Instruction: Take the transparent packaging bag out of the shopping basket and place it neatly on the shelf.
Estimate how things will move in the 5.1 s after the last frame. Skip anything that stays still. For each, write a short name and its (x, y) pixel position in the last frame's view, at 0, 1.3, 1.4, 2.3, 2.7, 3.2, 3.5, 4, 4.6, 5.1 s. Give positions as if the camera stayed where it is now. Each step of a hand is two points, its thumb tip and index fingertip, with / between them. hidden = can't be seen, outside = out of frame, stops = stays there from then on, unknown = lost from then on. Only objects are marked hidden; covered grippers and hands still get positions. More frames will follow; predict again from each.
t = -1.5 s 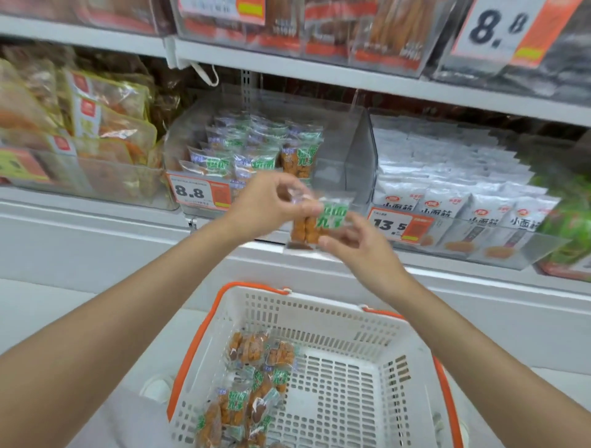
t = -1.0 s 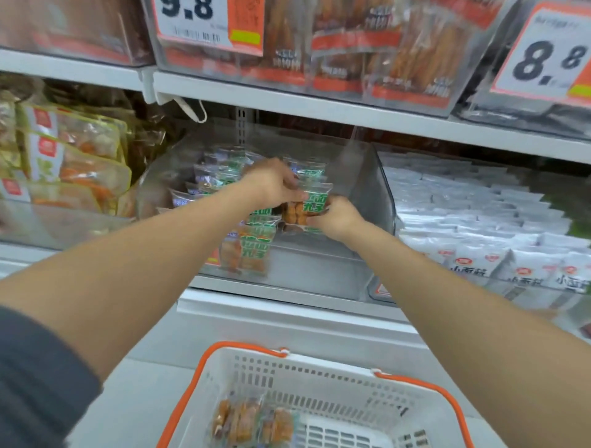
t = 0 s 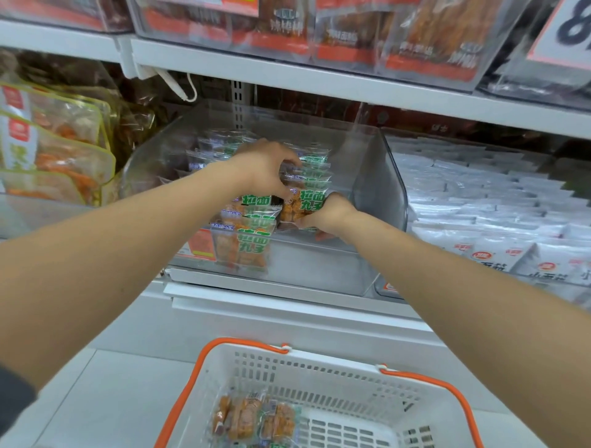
clear snack packet with green label: outside outside outside outside outside (328, 395) (352, 294) (303, 214) (300, 215) (297, 218)
left hand: (296, 196)/(301, 161) (294, 263)/(293, 263) (291, 346)/(293, 348) outside (344, 379)/(337, 380) (327, 311)/(321, 344) (343, 269)/(335, 253) (302, 198)/(294, 193) (297, 177)/(286, 165) (292, 396)/(288, 403)
right hand: (294, 223)/(315, 211) (336, 292)/(333, 289) (334, 368)/(328, 366) outside outside (326, 405)/(310, 391) (344, 323)/(350, 317) (295, 235)/(317, 226) (322, 224)/(328, 219) (327, 414)/(331, 400)

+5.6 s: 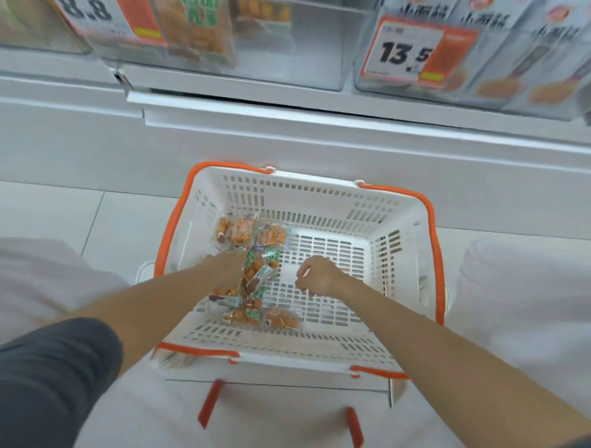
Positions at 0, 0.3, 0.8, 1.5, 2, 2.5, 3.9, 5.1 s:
clear snack packet with green label: (226, 292) (232, 286) (295, 174) (298, 112) outside outside (265, 7) (265, 7)
clear snack packet with green label: hidden hidden (218, 289) (218, 289) (218, 289) (218, 289) (218, 289) (241, 304)
left hand: (232, 273)/(244, 256) (235, 267)/(237, 269) (291, 166)/(285, 157) (281, 132)/(282, 118) outside outside (249, 65)/(240, 64) (228, 301)/(236, 302)
right hand: (300, 283)/(303, 289) (302, 277)/(303, 283) (317, 165)/(322, 181) (315, 133)/(321, 131) outside (270, 20)/(295, 6) (294, 107)/(283, 97) (304, 288)/(302, 285)

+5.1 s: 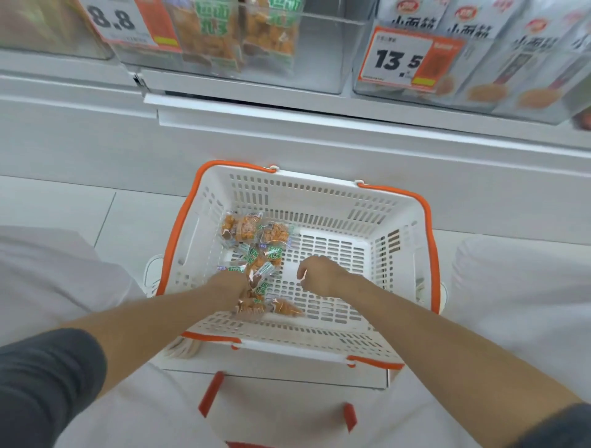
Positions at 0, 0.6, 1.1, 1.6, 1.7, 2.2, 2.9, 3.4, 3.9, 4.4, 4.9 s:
clear snack packet with green label: (244, 297) (308, 171) (296, 127) outside outside (271, 34) stops
clear snack packet with green label: hidden (226, 279) (226, 279) (226, 279) (226, 279) (226, 279) (226, 279) (240, 283) (269, 260) (310, 150) outside
left hand: (231, 294)/(239, 296) (303, 199)/(287, 142) (304, 176)/(300, 157) outside outside outside (248, 207)/(254, 209) (240, 283)/(254, 260) (272, 244)/(273, 246) (286, 160)/(286, 144) outside
right hand: (305, 282)/(303, 280) (326, 159)/(316, 152) (318, 100)/(302, 99) outside outside outside (308, 240)/(299, 241) (297, 278)/(291, 279) (281, 276)/(281, 251) (301, 166)/(304, 162) outside

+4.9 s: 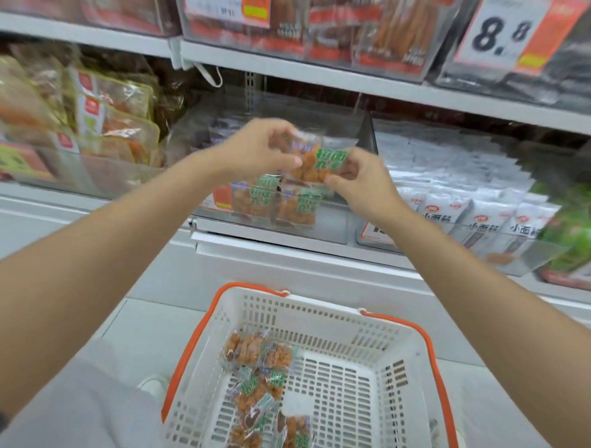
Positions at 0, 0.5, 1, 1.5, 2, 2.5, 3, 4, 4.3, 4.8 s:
clear snack packet with green label: (319, 161) (303, 183) (300, 202) (299, 210) (300, 206) (300, 206) (295, 204) (293, 210) stops
left hand: (301, 164)/(303, 149) (311, 155)/(286, 177) (306, 174)/(296, 186) (304, 182)/(293, 190) (297, 158)/(291, 159) (293, 160)/(287, 151) (296, 168)/(287, 171) (291, 178)/(291, 171) (300, 264)/(289, 273) (245, 369)/(255, 349)
right hand: (324, 181)/(326, 170) (318, 172)/(318, 183) (312, 192)/(321, 200) (307, 200)/(316, 207) (328, 162)/(337, 166) (312, 168)/(312, 184) (295, 192)/(310, 192) (315, 180)/(318, 185) (316, 273)/(312, 271) (307, 395)/(301, 393)

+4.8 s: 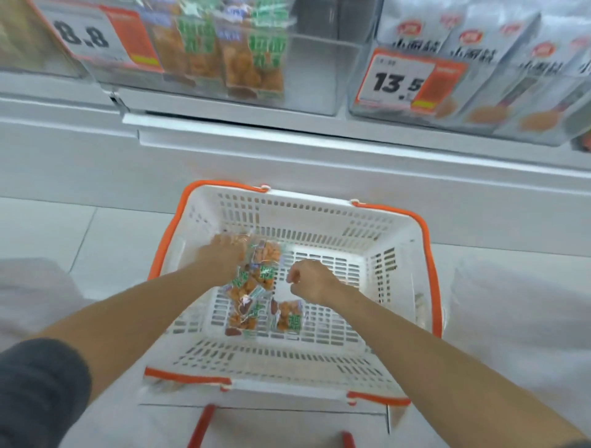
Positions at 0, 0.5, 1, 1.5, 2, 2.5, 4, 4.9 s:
clear snack packet with green label: (236, 244) (246, 246) (287, 232) (280, 196) (286, 174) (305, 34) outside outside
left hand: (231, 266)/(240, 247) (232, 260)/(259, 242) (299, 220)/(284, 227) (295, 138)/(265, 172) (290, 162)/(279, 164) (298, 18)/(294, 20) outside outside
right hand: (294, 285)/(289, 283) (296, 279)/(289, 280) (291, 248)/(295, 203) (282, 211)/(318, 212) (288, 201)/(297, 186) (318, 58)/(322, 30) outside outside

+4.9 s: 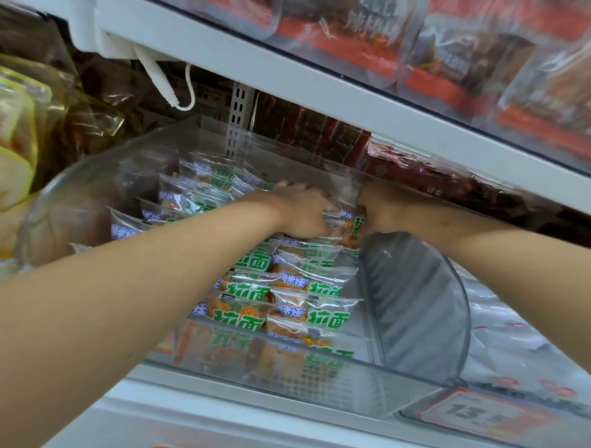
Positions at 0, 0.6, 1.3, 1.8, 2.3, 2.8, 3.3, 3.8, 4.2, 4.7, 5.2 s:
clear snack packet with green label: outside outside outside outside outside outside outside outside (479, 306) (384, 203) (349, 236)
left hand: (337, 227)/(342, 205) (343, 228)/(342, 203) (310, 414)/(308, 431) outside outside outside outside outside (445, 335)/(442, 325) (348, 214)/(340, 186) (326, 218)/(339, 193)
right hand: (360, 236)/(368, 223) (367, 216)/(376, 219) (373, 438)/(359, 434) outside outside outside outside outside (489, 336)/(470, 280) (404, 209)/(399, 195) (358, 244)/(367, 225)

